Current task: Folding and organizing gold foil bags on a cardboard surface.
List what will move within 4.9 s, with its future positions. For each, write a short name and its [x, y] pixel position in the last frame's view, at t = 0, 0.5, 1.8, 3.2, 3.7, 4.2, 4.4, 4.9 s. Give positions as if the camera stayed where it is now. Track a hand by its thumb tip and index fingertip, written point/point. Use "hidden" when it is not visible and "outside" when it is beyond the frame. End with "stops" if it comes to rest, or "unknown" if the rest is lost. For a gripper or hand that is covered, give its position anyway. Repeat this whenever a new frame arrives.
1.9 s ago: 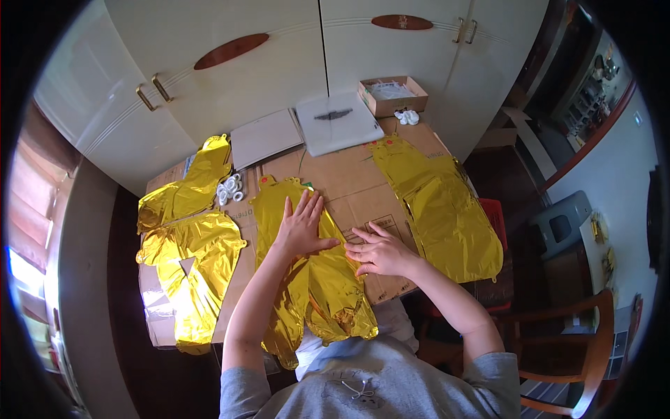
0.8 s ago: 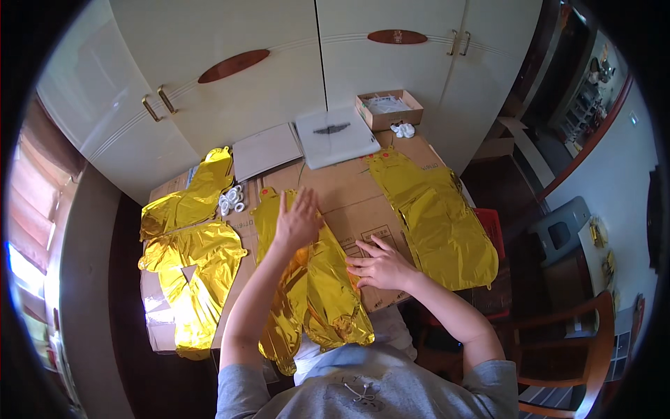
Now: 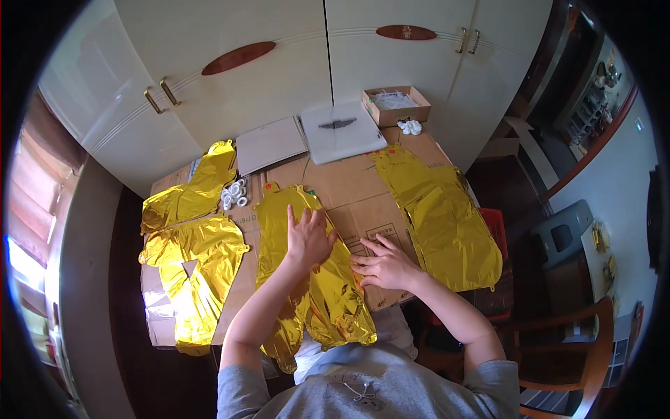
gold foil letter balloon: [314, 279] [314, 278] [328, 270] [319, 262] [319, 262] [320, 259] [322, 260] [321, 265]
left hand: [334, 231]/[321, 210] [334, 228]/[314, 198] [357, 226]/[339, 193] [302, 236]/[281, 221] [293, 199]/[279, 193] [297, 195]/[291, 191] [305, 194]/[295, 188] [300, 208]/[283, 186]
right hand: [362, 285]/[355, 269] [359, 272]/[354, 262] [384, 297]/[378, 288] [350, 259]/[353, 229] stops

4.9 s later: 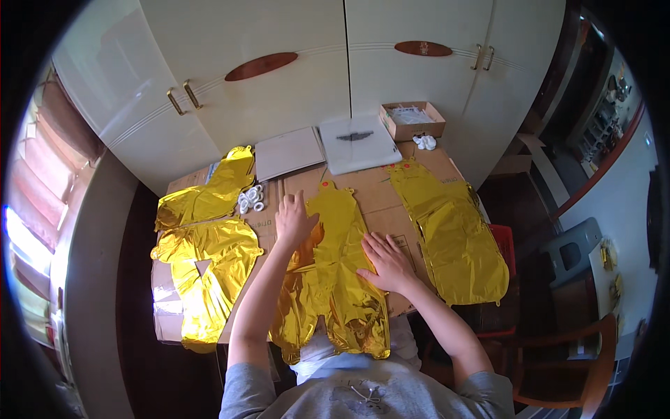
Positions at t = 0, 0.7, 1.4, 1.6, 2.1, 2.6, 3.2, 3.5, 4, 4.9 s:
left hand: [315, 216]/[300, 194] [324, 315]/[326, 307] [278, 328]/[259, 328] [290, 330]/[268, 329] [281, 329]/[274, 330] [286, 323]/[269, 309] [356, 314]/[351, 297] [331, 317]/[323, 305] [334, 330]/[326, 316] [340, 328]/[333, 313]
right hand: [359, 270]/[365, 240] [359, 272]/[366, 239] [349, 283]/[350, 250] [340, 299]/[336, 266] [336, 330]/[323, 317] [337, 314]/[323, 291] [348, 288]/[342, 269] [338, 283]/[331, 266] [315, 274]/[303, 252] [311, 249]/[302, 227]

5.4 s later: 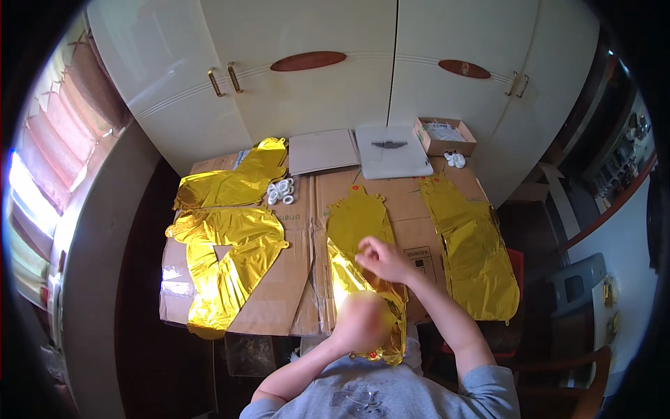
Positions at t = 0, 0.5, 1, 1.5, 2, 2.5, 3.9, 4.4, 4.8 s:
left hand: [377, 322]/[381, 307] [337, 268]/[336, 246] [345, 259]/[339, 227] [345, 259]/[338, 223] [346, 259]/[335, 222] [346, 263]/[337, 222] [344, 268]/[338, 220] [340, 248]/[333, 214] [347, 281]/[352, 252]
right hand: [357, 258]/[361, 246] [378, 278]/[374, 272] [379, 280]/[374, 281] [380, 282]/[375, 281] [381, 283]/[376, 282] [381, 283]/[376, 282] [347, 320]/[337, 301] [349, 323]/[334, 311] [348, 324]/[334, 311]

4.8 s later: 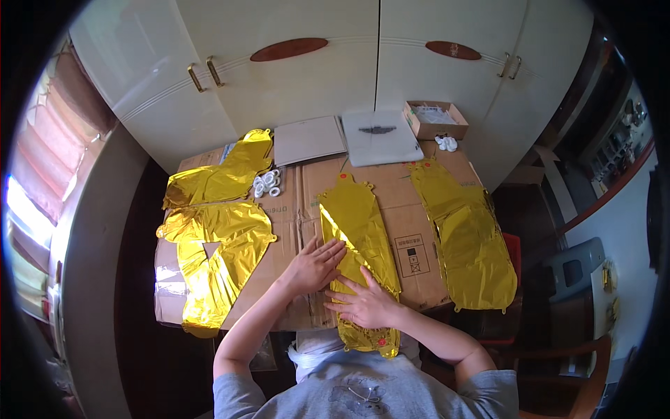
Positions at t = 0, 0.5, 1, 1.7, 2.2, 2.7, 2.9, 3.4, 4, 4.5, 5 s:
left hand: [338, 273]/[342, 242] [338, 250]/[322, 208] [337, 251]/[318, 206] [344, 268]/[335, 225] [343, 273]/[330, 234] unknown
right hand: [341, 317]/[326, 304] [342, 318]/[325, 305] [359, 300]/[348, 277] [376, 291]/[372, 266] [398, 329]/[393, 334] [395, 327]/[395, 335] [396, 326]/[396, 335] [394, 326]/[396, 336] [396, 324]/[397, 329] [361, 271]/[355, 247] [351, 271]/[341, 251]

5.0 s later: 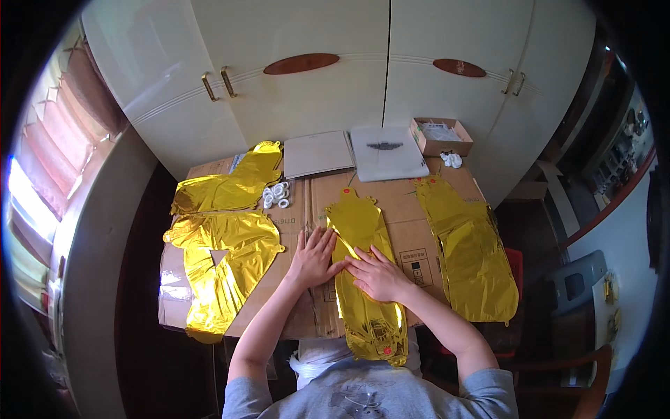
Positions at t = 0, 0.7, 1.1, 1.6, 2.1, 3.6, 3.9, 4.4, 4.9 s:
left hand: [344, 263]/[333, 231] [338, 230]/[326, 205] [380, 258]/[387, 245] [353, 251]/[357, 232] [352, 278]/[345, 244] [357, 283]/[366, 264] unknown
right hand: [356, 283]/[347, 264] [354, 284]/[345, 266] [355, 287]/[346, 272] [354, 285]/[345, 267] [379, 258]/[376, 243] [381, 256]/[376, 242] [382, 260]/[375, 222] [382, 257]/[374, 215] [391, 285]/[382, 248]

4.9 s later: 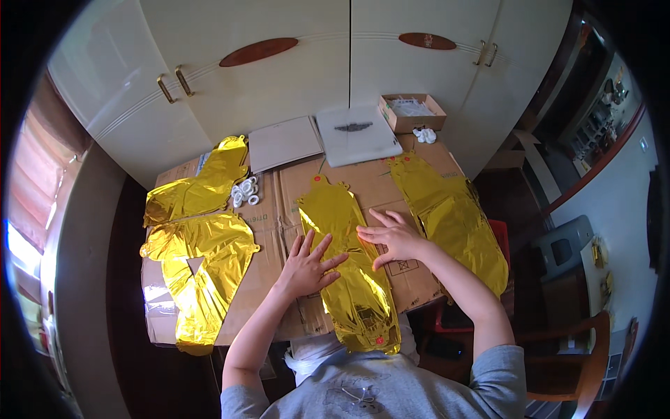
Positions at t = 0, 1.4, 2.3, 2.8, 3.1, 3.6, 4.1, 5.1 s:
grey cardboard sheet with hang hole: [285, 144] [283, 141] [283, 138] [290, 147] [327, 215] [327, 203] [329, 196] [368, 155]
right hand: [375, 271]/[361, 234] [370, 263]/[364, 226] [373, 263]/[367, 229] [376, 248]/[374, 218] [372, 214]/[365, 209] [370, 218]/[366, 213] [374, 212]/[380, 213] [392, 196]/[394, 197]

